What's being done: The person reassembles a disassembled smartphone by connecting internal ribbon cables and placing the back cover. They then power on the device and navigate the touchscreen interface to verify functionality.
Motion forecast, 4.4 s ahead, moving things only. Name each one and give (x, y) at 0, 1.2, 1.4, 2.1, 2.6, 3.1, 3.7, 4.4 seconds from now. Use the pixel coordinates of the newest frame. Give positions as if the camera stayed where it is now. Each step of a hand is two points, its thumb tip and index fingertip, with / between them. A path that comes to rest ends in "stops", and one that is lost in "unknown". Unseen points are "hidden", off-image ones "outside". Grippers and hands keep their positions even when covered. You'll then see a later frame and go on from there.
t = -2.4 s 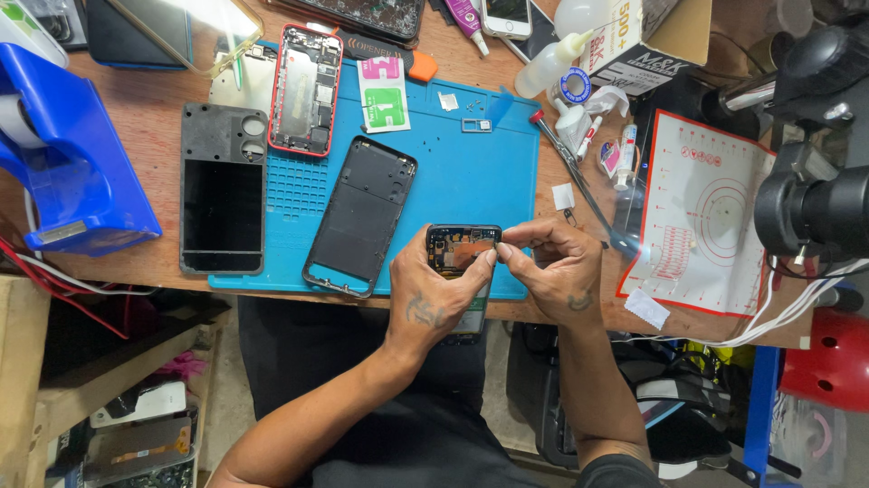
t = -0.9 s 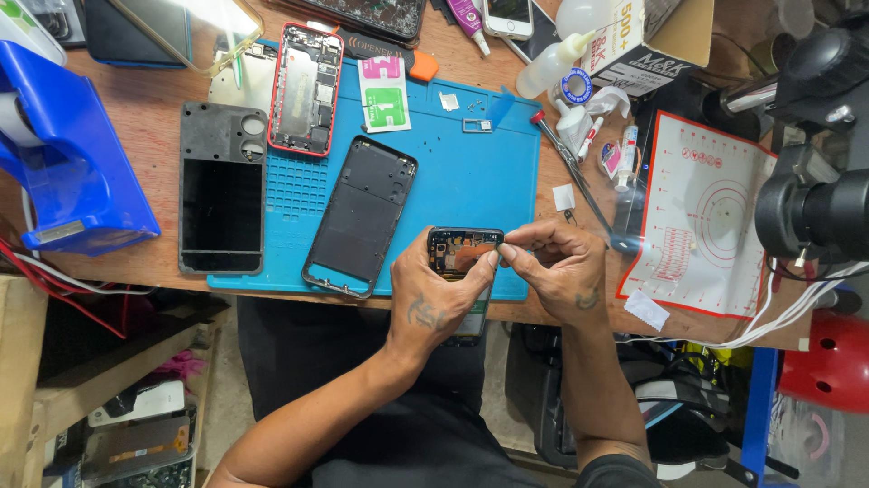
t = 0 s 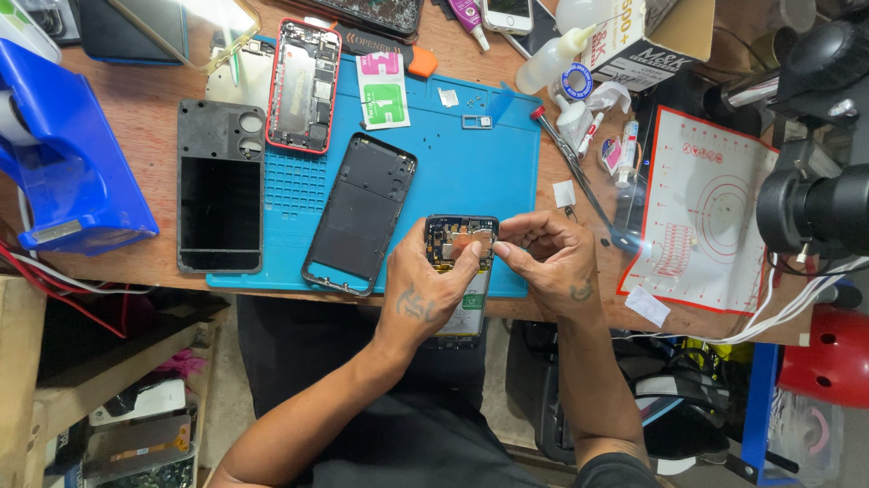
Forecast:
left hand: (479, 243)/(466, 238) (474, 236)/(459, 228) (476, 237)/(458, 231) (472, 232)/(448, 229) (470, 231)/(445, 221) (468, 230)/(445, 215) (469, 231)/(445, 224) (470, 232)/(447, 224)

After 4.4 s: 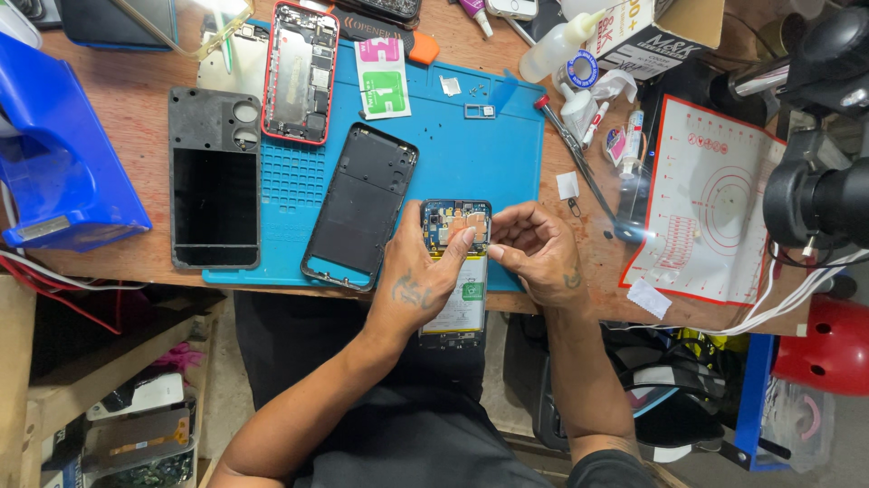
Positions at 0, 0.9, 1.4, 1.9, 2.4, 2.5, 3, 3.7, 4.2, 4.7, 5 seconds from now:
left hand: (471, 228)/(447, 221) (467, 224)/(448, 218) (466, 222)/(446, 220) (467, 226)/(447, 220) (467, 228)/(450, 224) (469, 230)/(451, 223) (465, 229)/(448, 223) (465, 244)/(446, 219) stops
right hand: (492, 249)/(499, 221) (500, 269)/(500, 259) (492, 283)/(493, 278) (492, 261)/(494, 256) (490, 250)/(494, 247) (491, 247)/(494, 244) (491, 244)/(494, 241) (487, 250)/(495, 237) (475, 251)/(485, 225) stops

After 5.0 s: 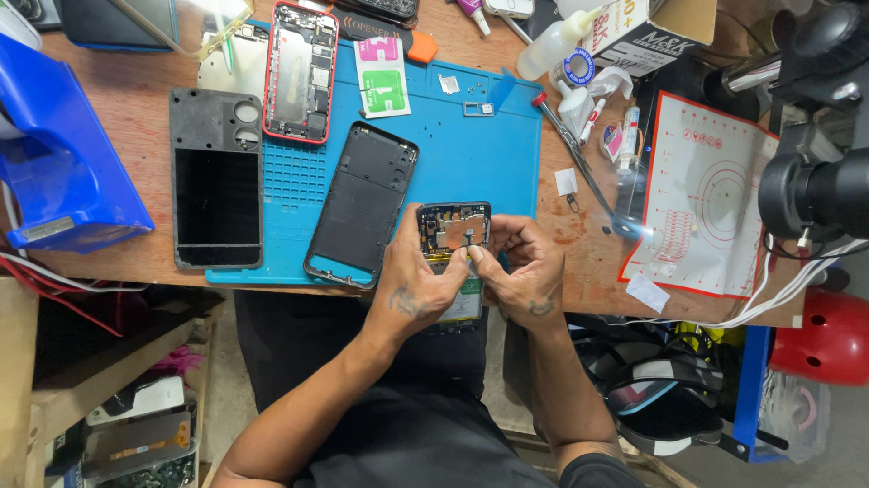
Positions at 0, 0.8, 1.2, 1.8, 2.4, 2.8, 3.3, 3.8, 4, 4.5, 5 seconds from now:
left hand: (465, 248)/(447, 222) (449, 243)/(450, 221) (448, 244)/(448, 223) (454, 247)/(452, 225) (452, 244)/(451, 217) (450, 245)/(452, 220) (466, 244)/(452, 226) (470, 248)/(455, 228) (469, 248)/(455, 228) (465, 244)/(457, 230) (453, 229)/(443, 215)
right hand: (474, 251)/(484, 225) (475, 249)/(492, 213) (468, 248)/(486, 210) (464, 250)/(482, 212) (489, 249)/(488, 225) (489, 248)/(487, 225) (483, 258)/(484, 228) (485, 256)/(492, 243) (485, 256)/(492, 241) (486, 253)/(491, 236) (439, 329)/(475, 232)

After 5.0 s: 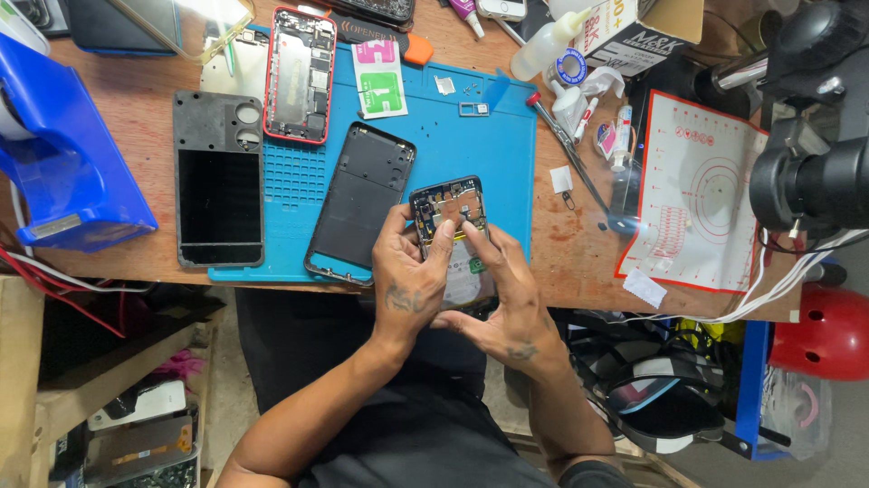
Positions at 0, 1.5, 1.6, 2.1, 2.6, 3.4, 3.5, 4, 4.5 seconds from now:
black OPPO smartphone with exposed internals: (454, 245) (472, 244) (472, 243) (470, 242) (469, 243) (473, 245) (473, 246) (477, 241) (480, 236)
left hand: (451, 225)/(441, 211) (461, 260)/(469, 215) (459, 260)/(467, 214) (459, 260)/(468, 214) (457, 260)/(464, 209) (459, 265)/(467, 212) (461, 265)/(469, 215) (464, 261)/(473, 206) (470, 254)/(476, 198)
right hand: (440, 323)/(472, 226) (461, 308)/(474, 214) (459, 307)/(473, 214) (458, 306)/(470, 213) (458, 306)/(472, 212) (461, 311)/(475, 215) (460, 309)/(475, 213) (462, 303)/(479, 208) (462, 300)/(481, 203)

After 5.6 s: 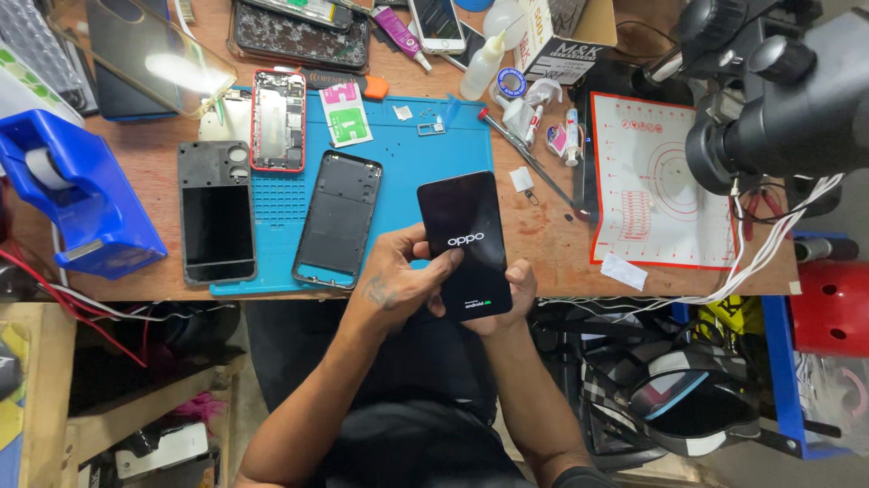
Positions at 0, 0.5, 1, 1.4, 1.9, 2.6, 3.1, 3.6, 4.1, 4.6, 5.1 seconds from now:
black OPPO smartphone with exposed internals: (466, 247) (464, 249) (455, 256) (453, 249) (451, 255) (446, 238) (444, 233) stops
left hand: (463, 255)/(467, 242) (463, 258)/(461, 251) (447, 258)/(449, 257) (443, 260)/(448, 259) (441, 261)/(446, 259) (438, 247)/(442, 248) (436, 241)/(440, 240) (437, 236)/(442, 237) stops
right hand: (517, 269)/(440, 233) (506, 286)/(467, 252) (462, 288)/(461, 263) (456, 282)/(459, 266) (455, 282)/(454, 270) (450, 264)/(449, 252) (448, 259)/(448, 248) (450, 254)/(449, 239) stops

